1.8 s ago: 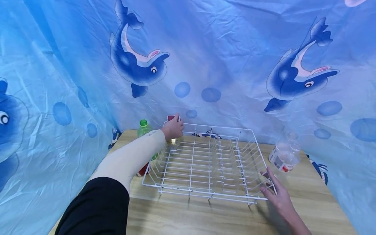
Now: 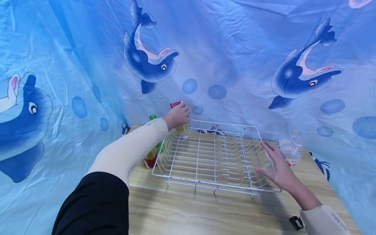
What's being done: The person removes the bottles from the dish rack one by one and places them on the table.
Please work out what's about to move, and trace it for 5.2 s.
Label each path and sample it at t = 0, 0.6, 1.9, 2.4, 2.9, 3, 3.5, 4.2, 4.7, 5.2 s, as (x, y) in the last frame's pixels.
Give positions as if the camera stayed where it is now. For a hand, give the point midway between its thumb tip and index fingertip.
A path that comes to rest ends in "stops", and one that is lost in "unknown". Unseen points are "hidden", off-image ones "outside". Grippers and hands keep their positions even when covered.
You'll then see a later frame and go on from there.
tea bottle with yellow and red label: (180, 121) (184, 124) (194, 129) (202, 129) (206, 128) (207, 127) (213, 129) (219, 130) (221, 132) (222, 135)
left hand: (176, 119) (180, 123) (189, 134) (198, 132) (206, 128) (207, 127) (215, 127) (221, 129) (222, 134) (223, 138)
right hand: (257, 156) (252, 144) (242, 139) (240, 136) (237, 135) (236, 135) (233, 135) (228, 136) (220, 138) (219, 142)

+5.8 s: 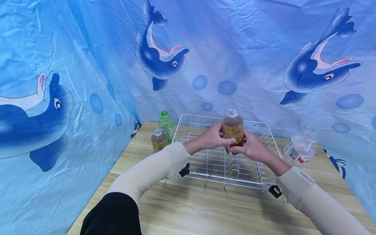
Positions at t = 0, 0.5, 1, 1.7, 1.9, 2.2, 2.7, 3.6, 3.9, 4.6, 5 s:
tea bottle with yellow and red label: (233, 132) (234, 133) (237, 131) (240, 131) (240, 131) (244, 132) (249, 133) (256, 134) (259, 135) (268, 138) (272, 139)
left hand: (233, 135) (233, 137) (218, 139) (195, 150) (189, 153) (185, 154) (180, 156) (179, 156) unknown
right hand: (229, 139) (230, 141) (232, 139) (234, 138) (235, 138) (238, 138) (244, 140) (250, 141) (254, 141) (262, 143) (266, 144)

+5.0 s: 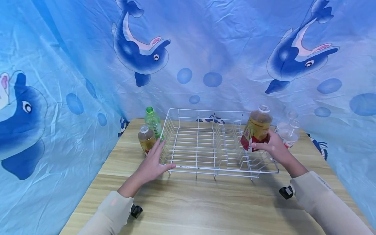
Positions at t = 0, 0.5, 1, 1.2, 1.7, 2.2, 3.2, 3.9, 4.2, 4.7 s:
tea bottle with yellow and red label: (257, 130) (263, 130) (269, 133) (273, 134) (281, 136) (287, 138) (296, 142) (296, 145) (295, 148) (294, 150)
right hand: (252, 135) (258, 136) (264, 137) (267, 138) (275, 141) (281, 143) (289, 145) (290, 150) (288, 151) (288, 154)

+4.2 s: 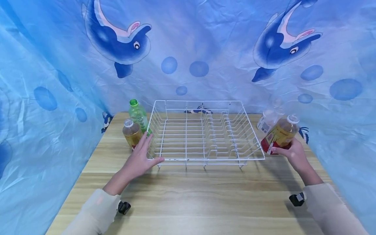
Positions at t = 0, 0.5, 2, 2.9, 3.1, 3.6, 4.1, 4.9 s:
tea bottle with yellow and red label: (281, 136) (280, 138) (274, 145) (274, 148) stops
right hand: (275, 139) (274, 142) (270, 149) (268, 153) stops

